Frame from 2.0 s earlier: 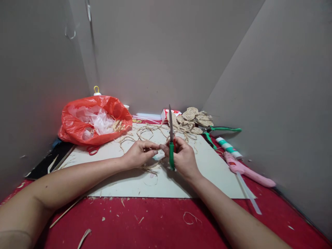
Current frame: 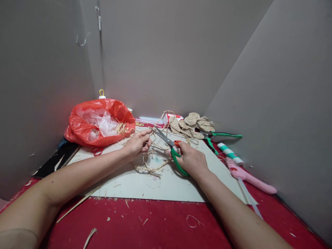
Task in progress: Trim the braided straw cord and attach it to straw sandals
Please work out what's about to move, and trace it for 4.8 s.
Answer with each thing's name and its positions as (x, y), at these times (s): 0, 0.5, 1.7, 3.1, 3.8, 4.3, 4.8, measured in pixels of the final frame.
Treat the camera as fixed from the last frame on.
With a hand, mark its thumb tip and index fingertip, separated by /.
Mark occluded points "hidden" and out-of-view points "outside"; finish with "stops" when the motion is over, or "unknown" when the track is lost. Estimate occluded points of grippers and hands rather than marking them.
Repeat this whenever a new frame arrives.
left hand: (150, 136)/(153, 130) (150, 136)/(153, 130) (150, 135)/(149, 135) (148, 139)/(149, 139) (146, 135)/(144, 137) (146, 138)/(145, 138) (147, 135)/(146, 135)
right hand: (171, 151)/(175, 147) (169, 151)/(176, 152) (170, 153)/(174, 148) (167, 156)/(173, 154) (168, 155)/(174, 152) (168, 155)/(174, 151) (168, 153)/(175, 156)

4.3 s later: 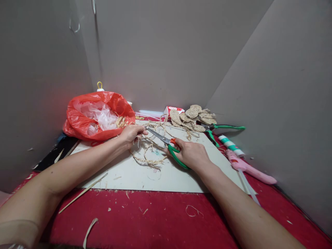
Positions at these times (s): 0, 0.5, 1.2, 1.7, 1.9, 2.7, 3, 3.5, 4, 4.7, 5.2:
green and orange scissors: (169, 142) (170, 139) (186, 130) (205, 125) (208, 125) (185, 131) (191, 129) (204, 125) (187, 130) (187, 131) (178, 136)
braided straw cord: (149, 145) (148, 144) (166, 144) (167, 143) (168, 143) (166, 146) (167, 144) (167, 142) (165, 143) (166, 148) (156, 141)
left hand: (146, 131)/(145, 131) (146, 128)/(146, 128) (166, 145)/(164, 147) (165, 146)/(167, 150) (164, 144)/(166, 146) (165, 151)/(164, 149) (165, 149)/(163, 148) (165, 146)/(163, 145) (163, 143)/(161, 144) (170, 154)/(164, 153) (155, 134)/(155, 133)
right hand: (169, 148)/(174, 144) (168, 146)/(176, 149) (168, 140)/(174, 139) (183, 132)/(191, 132) (185, 132)/(192, 132) (169, 141)/(175, 141) (177, 138)/(183, 137) (191, 133)/(196, 135) (175, 137)/(179, 137) (169, 140)/(177, 139) (171, 141)/(177, 142)

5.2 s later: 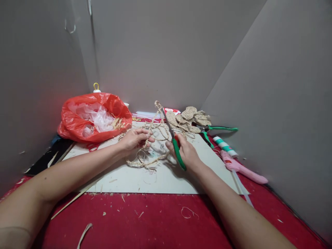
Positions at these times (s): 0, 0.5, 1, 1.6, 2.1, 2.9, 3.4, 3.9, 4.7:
green and orange scissors: (173, 138) (170, 141) (169, 142) (172, 140) (172, 141) (189, 131) (180, 132) (166, 140) (165, 141)
braided straw cord: (152, 143) (147, 146) (147, 146) (147, 145) (147, 145) (164, 148) (158, 143) (143, 146) (145, 147)
left hand: (151, 136)/(151, 135) (147, 133)/(147, 131) (148, 135)/(147, 133) (147, 131)/(148, 129) (148, 134)/(150, 129) (162, 153)/(162, 152) (158, 145)/(157, 146) (146, 129)/(146, 128) (148, 131)/(146, 131)
right hand: (166, 143)/(172, 144) (170, 147)/(174, 142) (168, 148)/(171, 142) (169, 145)/(176, 146) (167, 147)/(177, 149) (170, 139)/(178, 139) (168, 139)/(173, 142) (164, 148)/(168, 142) (164, 146)/(170, 142)

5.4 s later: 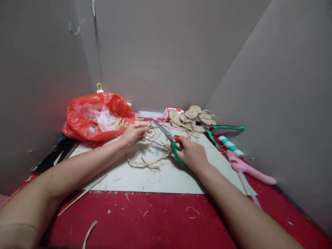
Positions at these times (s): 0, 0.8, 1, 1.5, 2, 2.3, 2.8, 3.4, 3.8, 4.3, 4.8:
green and orange scissors: (172, 139) (169, 140) (169, 141) (169, 140) (198, 132) (198, 141) (207, 150) stops
braided straw cord: (148, 145) (147, 145) (147, 146) (148, 145) (154, 145) (156, 146) (163, 146) (166, 147) (165, 148) (162, 148) (165, 148)
left hand: (148, 129)/(149, 126) (149, 131)/(149, 128) (149, 131)/(149, 128) (148, 131)/(149, 128) (152, 134)/(153, 131) (154, 133)/(154, 131) (158, 136)/(160, 137) (163, 142)/(163, 144) (162, 144)/(163, 147) stops
right hand: (168, 145)/(175, 140) (167, 146)/(175, 143) (166, 146)/(174, 142) (167, 146)/(175, 142) (191, 136)/(199, 142) (196, 144)/(204, 148) (184, 131)/(179, 140) (203, 124)/(196, 136) (176, 134)/(173, 142) (175, 134)/(172, 141) unknown

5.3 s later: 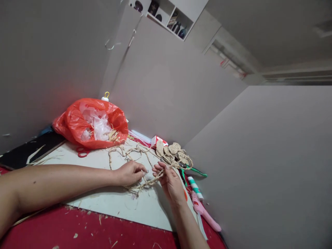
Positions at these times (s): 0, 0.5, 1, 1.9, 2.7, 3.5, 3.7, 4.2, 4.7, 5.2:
braided straw cord: (150, 176) (159, 172) (159, 174) (152, 176) stops
left hand: (144, 175)/(148, 177) (144, 175)/(140, 178) (144, 175)/(139, 177) (142, 176)/(141, 177) (140, 178)/(141, 178) (140, 179)/(138, 180) stops
right hand: (166, 165)/(159, 164) (185, 163)/(175, 163) (194, 166)/(185, 172) (181, 165)/(174, 172) (176, 166)/(171, 173) (171, 167)/(168, 173) stops

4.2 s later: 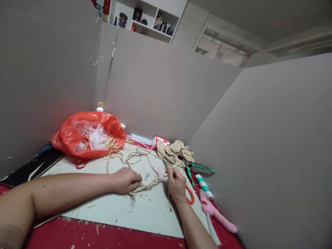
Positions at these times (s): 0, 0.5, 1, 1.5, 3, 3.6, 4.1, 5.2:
right hand: (168, 168)/(169, 177) (167, 168)/(168, 177) (168, 168)/(168, 176) (167, 170)/(168, 177) (164, 172)/(165, 180) (162, 171)/(163, 179) stops

